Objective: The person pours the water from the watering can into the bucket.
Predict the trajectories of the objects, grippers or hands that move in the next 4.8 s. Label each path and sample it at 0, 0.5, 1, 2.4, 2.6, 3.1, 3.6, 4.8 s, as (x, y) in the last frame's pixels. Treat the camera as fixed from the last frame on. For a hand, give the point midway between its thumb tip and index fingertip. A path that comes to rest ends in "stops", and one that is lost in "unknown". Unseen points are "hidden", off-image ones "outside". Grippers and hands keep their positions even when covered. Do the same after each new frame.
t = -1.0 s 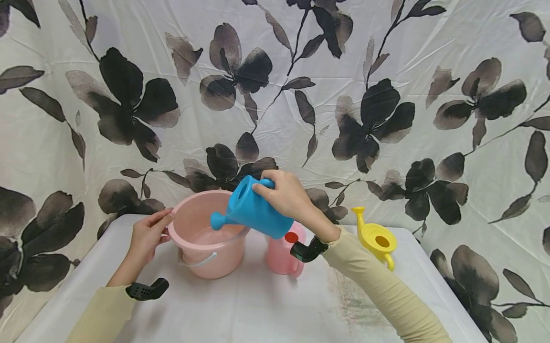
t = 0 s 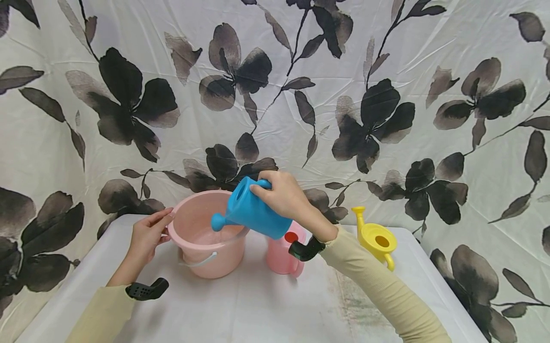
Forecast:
blue watering can: (260, 209) (258, 209) (258, 210) (257, 210) (257, 210) (257, 210) (258, 210) (275, 212)
right hand: (251, 189) (249, 190) (248, 191) (245, 192) (245, 192) (245, 192) (248, 192) (293, 200)

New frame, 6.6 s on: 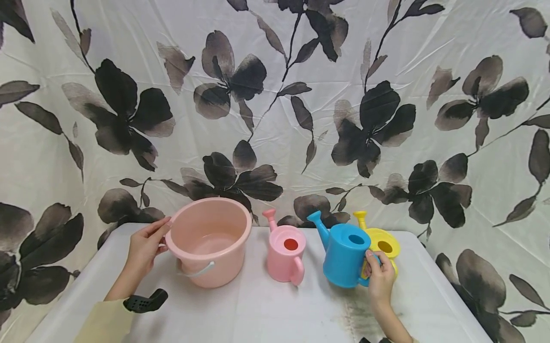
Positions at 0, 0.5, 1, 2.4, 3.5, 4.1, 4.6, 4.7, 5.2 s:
right hand: (357, 254) (346, 252) (344, 261) (375, 261) (378, 260) (378, 259) (384, 260) (386, 260) (395, 260)

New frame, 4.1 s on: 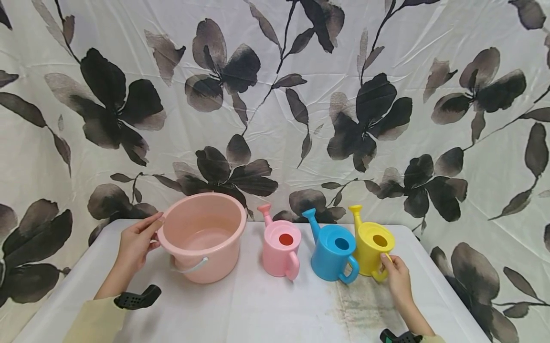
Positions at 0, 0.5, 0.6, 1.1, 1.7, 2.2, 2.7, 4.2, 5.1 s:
yellow watering can: (374, 249) (376, 249) (376, 249) (380, 251) (397, 248) (397, 247) (373, 246) (291, 243) (275, 235)
right hand: (373, 255) (380, 255) (381, 255) (390, 255) (412, 252) (417, 249) (397, 248) (312, 234) (292, 222)

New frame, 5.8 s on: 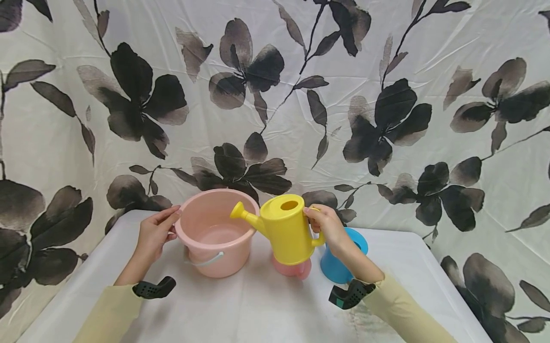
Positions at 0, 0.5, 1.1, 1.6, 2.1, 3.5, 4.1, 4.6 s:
yellow watering can: (287, 230) (288, 228) (288, 226) (287, 225) (282, 222) (278, 215) stops
right hand: (302, 215) (301, 213) (299, 211) (297, 209) (293, 204) (286, 196) stops

